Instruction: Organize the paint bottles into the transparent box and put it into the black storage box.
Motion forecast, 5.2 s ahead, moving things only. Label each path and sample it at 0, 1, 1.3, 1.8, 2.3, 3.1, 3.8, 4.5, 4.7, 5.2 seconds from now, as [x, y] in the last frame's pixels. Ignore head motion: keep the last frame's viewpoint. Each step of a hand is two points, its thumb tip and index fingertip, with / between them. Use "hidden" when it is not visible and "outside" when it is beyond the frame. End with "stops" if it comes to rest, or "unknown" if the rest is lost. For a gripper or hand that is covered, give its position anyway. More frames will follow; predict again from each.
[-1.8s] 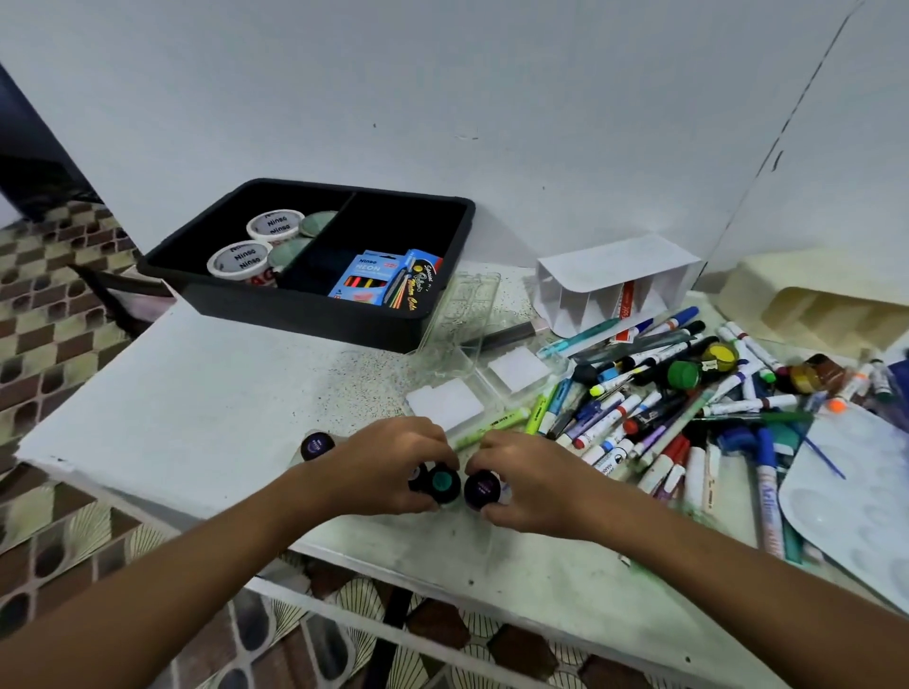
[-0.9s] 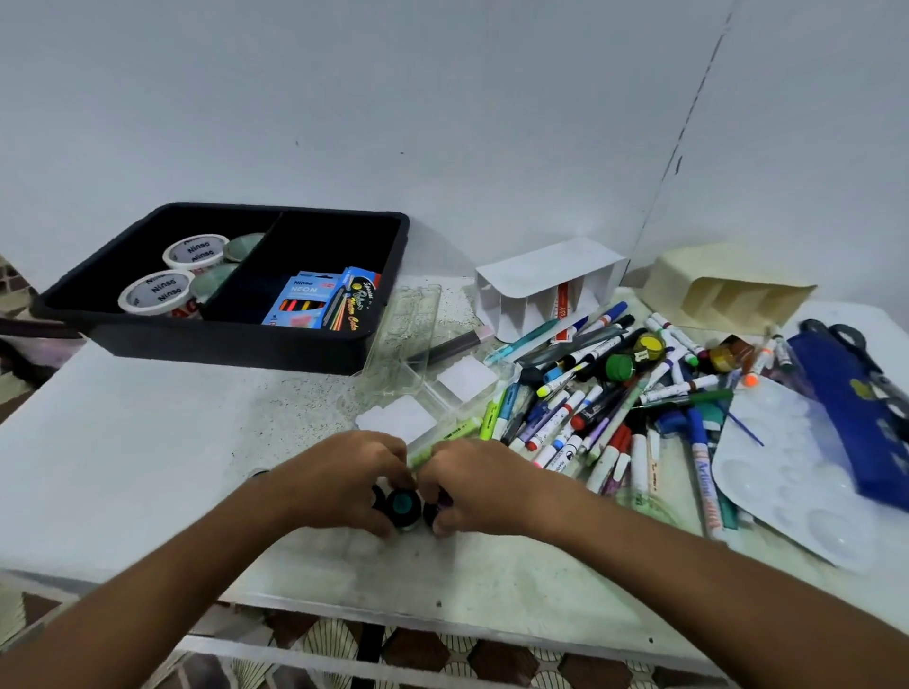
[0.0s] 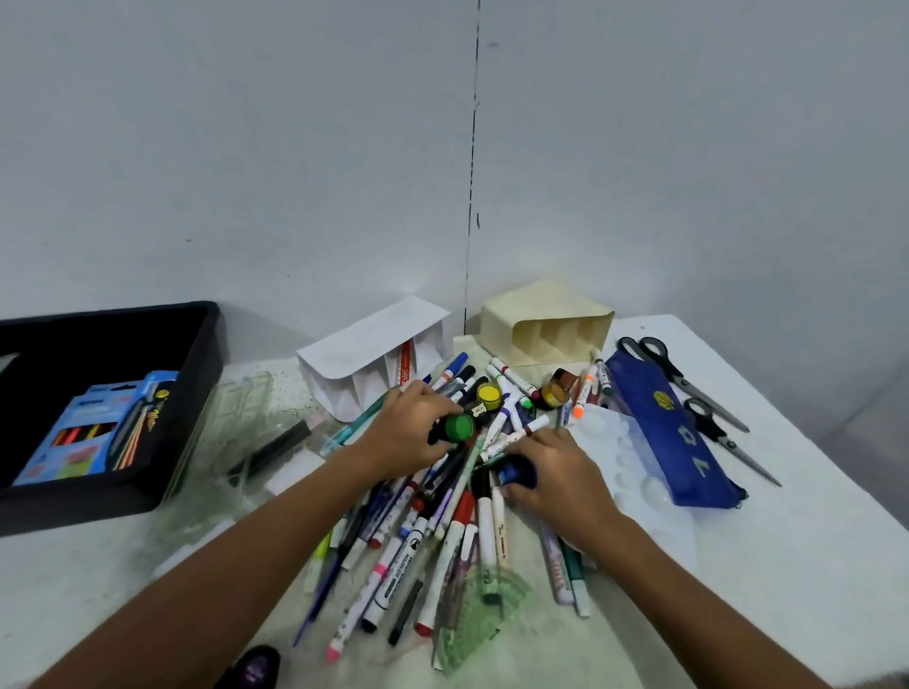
green paint bottle: [456, 428] [105, 596] outside outside outside outside hidden hidden hidden hidden
blue paint bottle: [514, 472] [224, 565] outside outside outside outside stops
black paint bottle: hidden hidden hidden hidden hidden hidden hidden [460, 388] [423, 382] [261, 479]
yellow paint bottle: [487, 395] [487, 395] [487, 395] [487, 395] [487, 395] [487, 395] [487, 395] [487, 390] [473, 372] [329, 452]
left hand: [456, 434]/[464, 395] [158, 591]/[171, 541] outside outside outside outside/[51, 673] [435, 425]/[455, 402] [456, 405]/[457, 374] [432, 400]/[430, 356] [272, 499]/[272, 457]
right hand: [501, 480]/[506, 442] [225, 591]/[217, 534] outside/[19, 688] outside outside [122, 679]/[103, 671] [520, 413]/[507, 402] [485, 397]/[474, 380] [472, 372]/[470, 368] [321, 476]/[314, 436]

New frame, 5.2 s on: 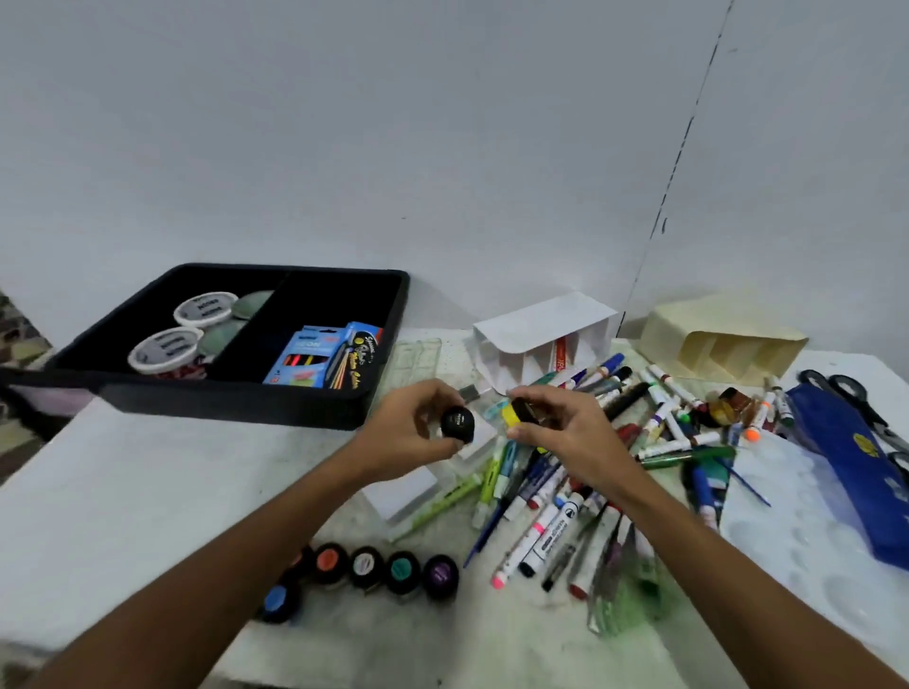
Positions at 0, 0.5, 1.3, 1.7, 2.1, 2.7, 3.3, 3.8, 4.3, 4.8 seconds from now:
black paint bottle: [456, 423] [306, 561] [319, 602] [318, 606] [315, 607] stops
yellow paint bottle: [518, 413] [350, 562] [352, 611] [349, 613] [343, 617] hidden hidden [348, 613] stops
left hand: [460, 443]/[462, 408] [294, 591]/[315, 542] [307, 627]/[339, 582] [303, 626]/[312, 598] [294, 636]/[308, 576] [264, 631]/[293, 541] [280, 624]/[301, 548] [367, 559]/[383, 493] [641, 475]/[646, 439] [727, 419]/[704, 395]
right hand: [506, 433]/[504, 398] [361, 573]/[336, 529] [370, 630]/[345, 615] [364, 630]/[343, 624] [337, 625]/[330, 601] [295, 619]/[284, 582] [316, 663]/[333, 559] [410, 526]/[427, 447] [710, 466]/[716, 421] [740, 399]/[722, 369]

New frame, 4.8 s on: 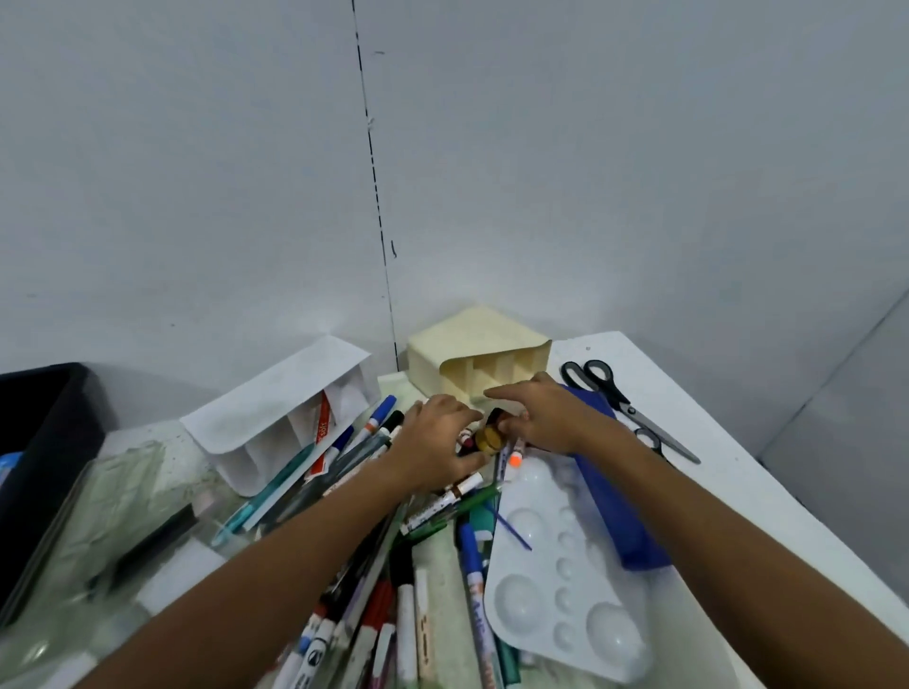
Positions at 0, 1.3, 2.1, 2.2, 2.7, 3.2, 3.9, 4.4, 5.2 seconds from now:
ochre yellow paint bottle: [484, 439] [111, 659] outside outside outside outside stops
brown paint bottle: [500, 422] [217, 613] outside outside outside hidden hidden hidden outside
left hand: [488, 452]/[477, 419] outside/[137, 605] outside outside outside outside outside outside outside
right hand: [504, 419]/[486, 388] [205, 659]/[191, 595] outside outside outside outside outside outside outside

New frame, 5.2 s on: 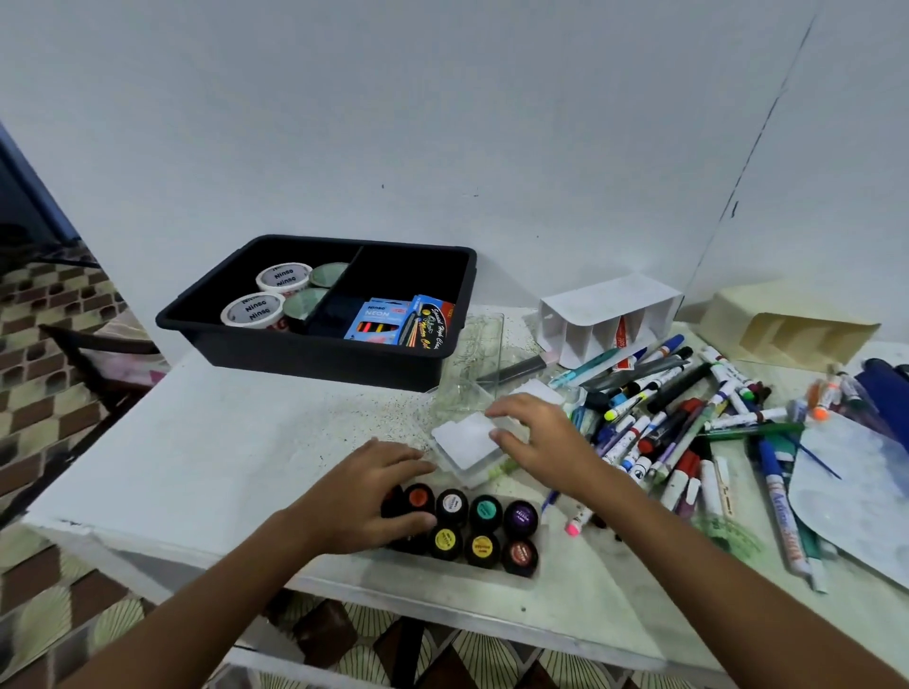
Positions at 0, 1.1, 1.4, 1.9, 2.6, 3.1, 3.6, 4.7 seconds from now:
transparent box lid: [473, 358] [521, 375] [546, 385] [598, 382] [459, 467] [445, 509] [446, 511] [437, 501]
left hand: [433, 514]/[433, 463] [465, 493]/[464, 415] [557, 434]/[544, 331] [568, 423]/[613, 341] [435, 515]/[456, 431] [413, 552]/[434, 470] [419, 540]/[435, 471] [363, 504]/[335, 464]
right hand: [491, 429]/[485, 412] [579, 420]/[576, 408] [644, 437]/[634, 424] [677, 443]/[723, 355] [507, 524]/[512, 436] [491, 568]/[490, 471] [481, 566]/[488, 478] [482, 574]/[554, 499]

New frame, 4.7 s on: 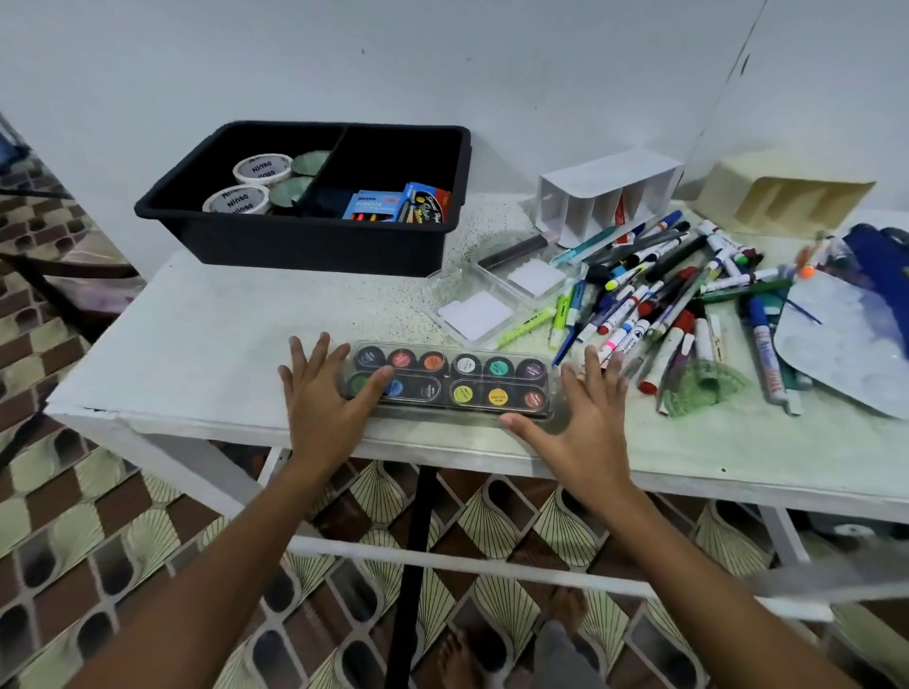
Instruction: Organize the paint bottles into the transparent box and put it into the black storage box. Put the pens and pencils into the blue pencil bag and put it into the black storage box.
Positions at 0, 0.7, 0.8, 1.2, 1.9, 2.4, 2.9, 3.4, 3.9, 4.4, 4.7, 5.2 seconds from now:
teal paint bottle: [498, 368] [498, 368] hidden hidden hidden [422, 283] [396, 196] [374, 181] [367, 214] [369, 225] [372, 230] [377, 235]
purple paint bottle: [531, 371] [531, 371] hidden hidden hidden [449, 313] [406, 228] [374, 205] [367, 235] [368, 245] hidden hidden
green paint bottle: [359, 384] [359, 384] [359, 384] [353, 382] [316, 285] [307, 187] [333, 93] [353, 109] [345, 148] [349, 157] [351, 159] [355, 164]
blue paint bottle: [393, 388] [393, 388] [393, 388] [387, 385] [338, 303] [325, 208] [336, 109] [347, 121] [341, 160] [346, 170] [350, 172] [352, 177]
black paint bottle: [428, 391] [428, 391] [428, 391] [424, 390] [365, 326] [342, 235] [345, 176] [347, 139] hidden hidden hidden hidden
yellow paint bottle: [463, 393] [463, 393] [463, 393] [456, 394] [391, 347] [363, 269] [350, 167] [346, 158] [342, 197] [344, 205] [347, 207] [351, 212]
ochre yellow paint bottle: [497, 396] [497, 396] [497, 396] [489, 400] [418, 366] [385, 300] [356, 196] [342, 177] [340, 214] [341, 223] [343, 224] [347, 230]
brown paint bottle: [533, 399] [533, 399] hidden hidden hidden [410, 333] [362, 225] [339, 199] [338, 233] hidden hidden hidden
transparent box lid: [447, 378] [448, 380] [448, 379] [435, 376] [382, 325] [374, 247] [368, 158] [362, 153] [355, 187] [358, 196] [360, 196] [363, 201]
transparent paint box: [447, 388] [447, 388] [447, 388] [436, 384] [384, 332] [378, 253] [369, 165] [362, 159] [355, 192] [359, 201] [360, 202] [364, 207]
left hand: [385, 367]/[349, 342] [383, 368]/[352, 342] [381, 366]/[352, 341] [375, 362]/[351, 335] [323, 306]/[289, 286] [349, 243]/[301, 191] [348, 144]/[329, 102] [311, 205]/[319, 164] [312, 214]/[323, 169] stops
right hand: [502, 415]/[561, 359] [500, 415]/[538, 341] [483, 416]/[483, 337] [460, 420]/[422, 352] [378, 366]/[386, 291] [401, 254]/[378, 192] [405, 181]/[380, 128] [371, 174]/[376, 136] [362, 207]/[362, 166] [357, 213]/[366, 182] [353, 213]/[360, 175] [353, 224]/[365, 177]

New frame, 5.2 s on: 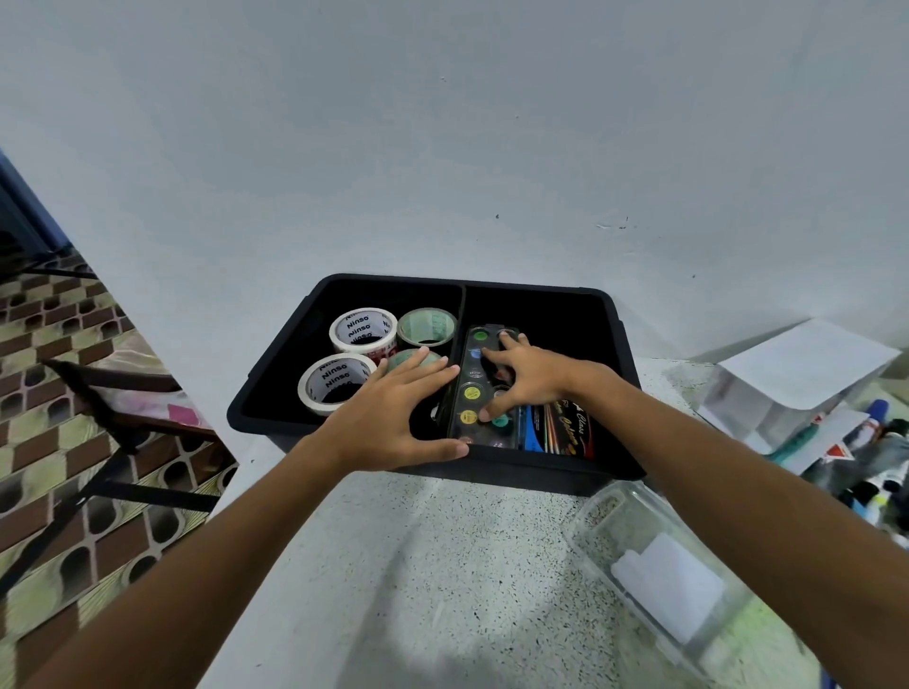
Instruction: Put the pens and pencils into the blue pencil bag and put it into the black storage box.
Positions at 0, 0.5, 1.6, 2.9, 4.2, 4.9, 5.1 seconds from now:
blue pencil bag: hidden hidden outside outside outside [701, 569] [539, 636]
left hand: [466, 446]/[457, 362] [463, 440]/[452, 372] [779, 678]/[732, 551] outside outside [684, 636]/[633, 503] outside/[477, 580]
right hand: [481, 416]/[483, 345] [498, 401]/[495, 363] [785, 613]/[742, 535] outside outside [719, 561]/[678, 469] [564, 616]/[514, 518]

